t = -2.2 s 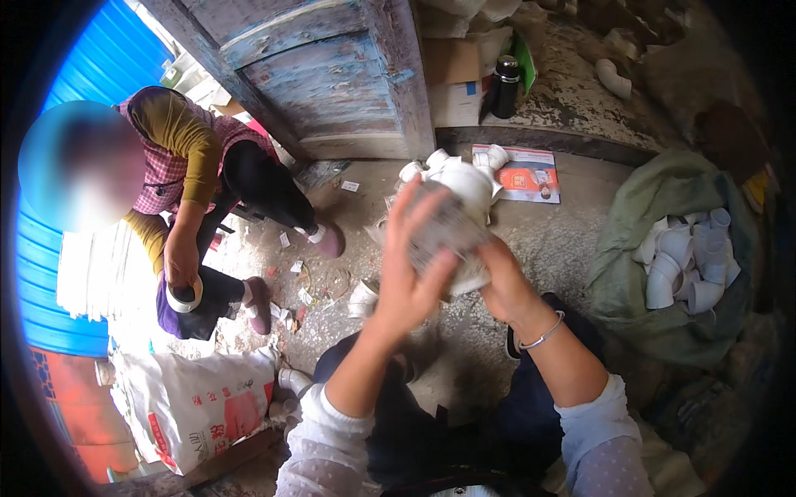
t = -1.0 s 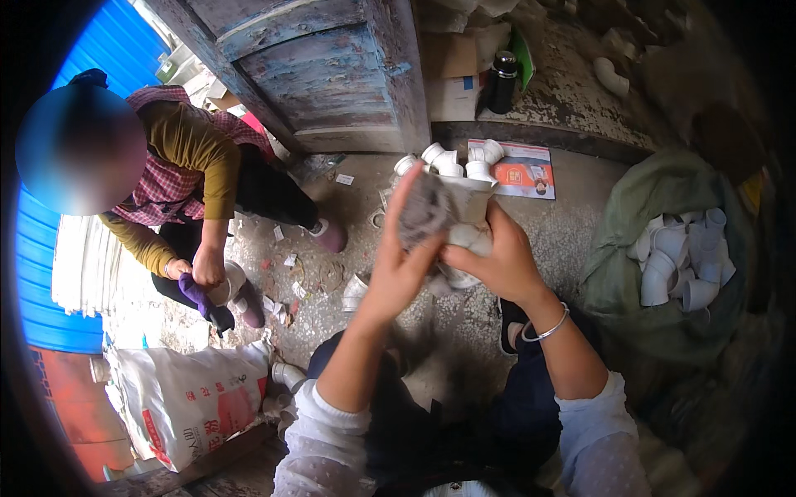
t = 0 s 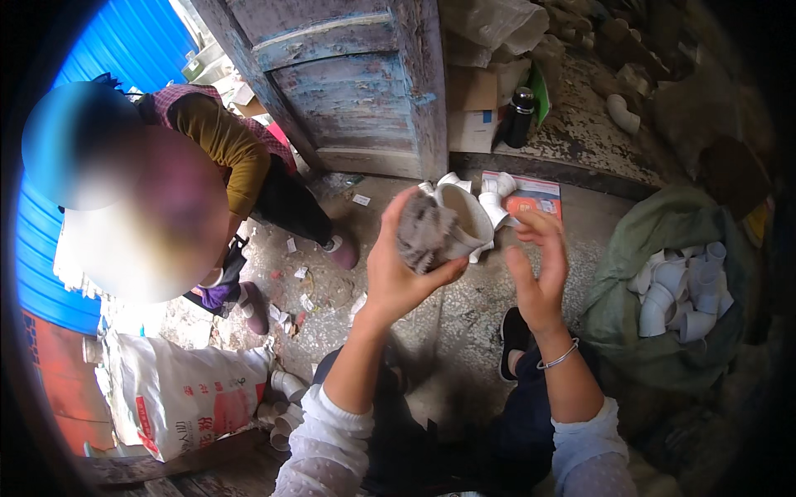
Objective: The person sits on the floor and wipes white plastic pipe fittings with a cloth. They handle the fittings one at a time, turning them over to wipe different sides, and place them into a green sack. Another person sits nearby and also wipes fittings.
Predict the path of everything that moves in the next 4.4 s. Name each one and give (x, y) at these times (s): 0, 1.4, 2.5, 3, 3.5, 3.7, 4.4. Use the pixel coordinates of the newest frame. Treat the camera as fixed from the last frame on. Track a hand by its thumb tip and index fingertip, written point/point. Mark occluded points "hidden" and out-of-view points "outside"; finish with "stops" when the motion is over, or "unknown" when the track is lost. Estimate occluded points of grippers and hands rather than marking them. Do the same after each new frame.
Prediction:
white plastic pipe elbow: (456, 224) (502, 244) (490, 254) (482, 259) (499, 249) (494, 243) (520, 222)
gray-brown wiping cloth: (427, 232) (479, 257) (434, 244) (437, 258) (451, 256) (450, 241) (443, 239)
left hand: (464, 262)/(416, 193) (498, 268)/(501, 226) (441, 231)/(411, 212) (429, 221)/(423, 217) (485, 271)/(497, 241) (474, 254)/(472, 227) (433, 248)/(437, 228)
right hand: (497, 256)/(514, 221) (537, 221)/(517, 218) (512, 238)/(493, 227) (484, 273)/(478, 260) (539, 225)/(510, 215) (528, 222)/(506, 216) (560, 215)/(534, 197)

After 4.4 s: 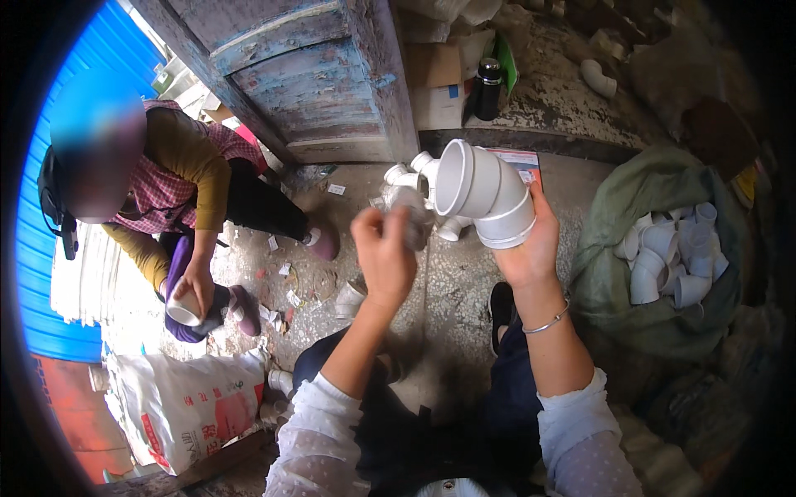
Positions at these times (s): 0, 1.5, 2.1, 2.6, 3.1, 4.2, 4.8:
white plastic pipe elbow: (488, 194) (441, 242) (441, 245) (448, 237) (456, 228) (484, 187) (434, 223)
gray-brown wiping cloth: (409, 220) (397, 227) (402, 250) (388, 222) (419, 220) (411, 240) (398, 252)
left hand: (401, 230)/(402, 209) (400, 206)/(404, 197) (404, 213)/(400, 209) (381, 205)/(367, 185) (417, 245)/(408, 207) (357, 212)/(400, 193) (378, 195)/(388, 197)
right hand: (531, 182)/(500, 166) (439, 256)/(431, 246) (430, 263)/(433, 246) (501, 190)/(460, 190) (491, 195)/(457, 190) (539, 182)/(506, 168) (414, 252)/(432, 253)

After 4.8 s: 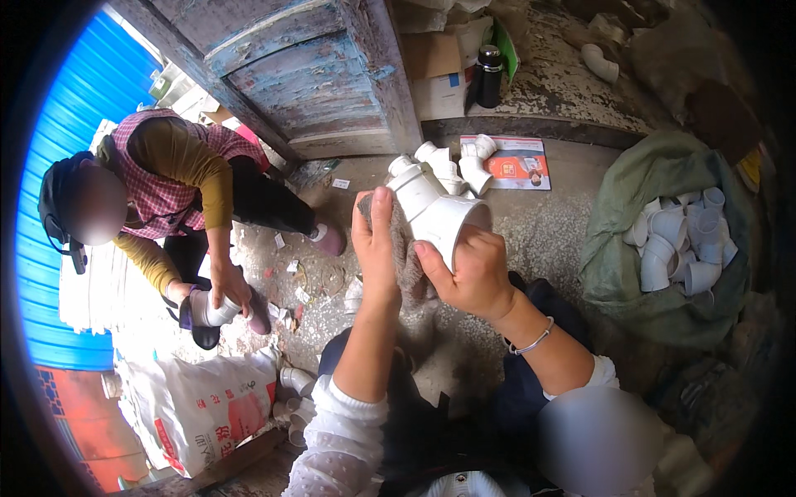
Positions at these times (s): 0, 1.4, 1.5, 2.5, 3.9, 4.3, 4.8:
white plastic pipe elbow: (438, 217) (475, 190) (471, 194) (445, 228) (431, 216) (433, 207) (429, 239)
gray-brown wiping cloth: (403, 248) (399, 261) (392, 256) (399, 259) (400, 259) (423, 246) (383, 278)
left hand: (379, 191)/(390, 193) (324, 204)/(346, 197) (302, 206)/(340, 193) (414, 241)/(397, 197) (396, 229)/(411, 212) (441, 256)/(419, 210) (382, 268)/(402, 225)
right hand: (419, 249)/(437, 249) (520, 192)/(465, 158) (512, 196)/(464, 161) (484, 209)/(439, 200) (435, 294)/(442, 201) (433, 272)/(451, 201) (453, 314)/(420, 240)

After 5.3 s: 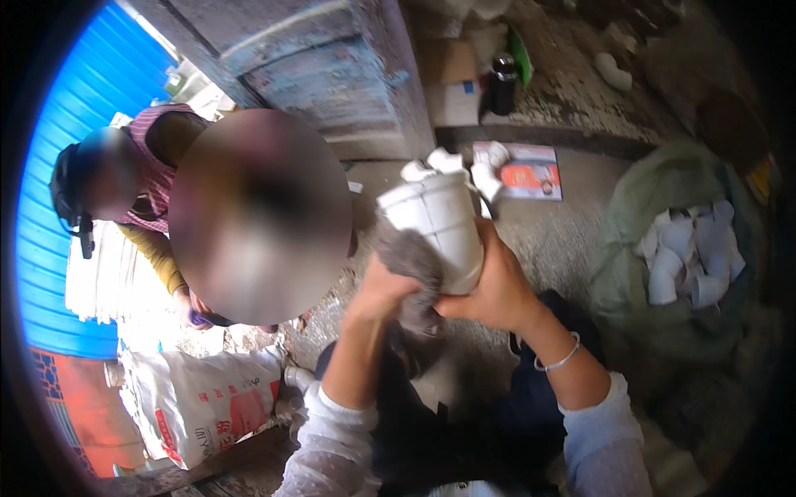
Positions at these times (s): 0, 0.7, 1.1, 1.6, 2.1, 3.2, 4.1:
white plastic pipe elbow: (439, 229) (451, 208) (489, 206) (478, 208) (452, 217) (394, 213) (407, 183)
gray-brown wiping cloth: (413, 273) (437, 239) (455, 246) (460, 244) (450, 268) (390, 246) (372, 235)
left hand: (434, 277)/(425, 226) (455, 254)/(426, 208) (473, 268)/(433, 203) (467, 259)/(435, 197) (445, 248)/(432, 194) (360, 210)/(386, 203) (367, 222)/(369, 211)
right hand: (438, 303)/(464, 225) (449, 276)/(471, 208) (484, 257)/(497, 218) (484, 265)/(499, 223) (514, 264)/(522, 224) (542, 265)/(537, 247) (402, 246)/(425, 187)

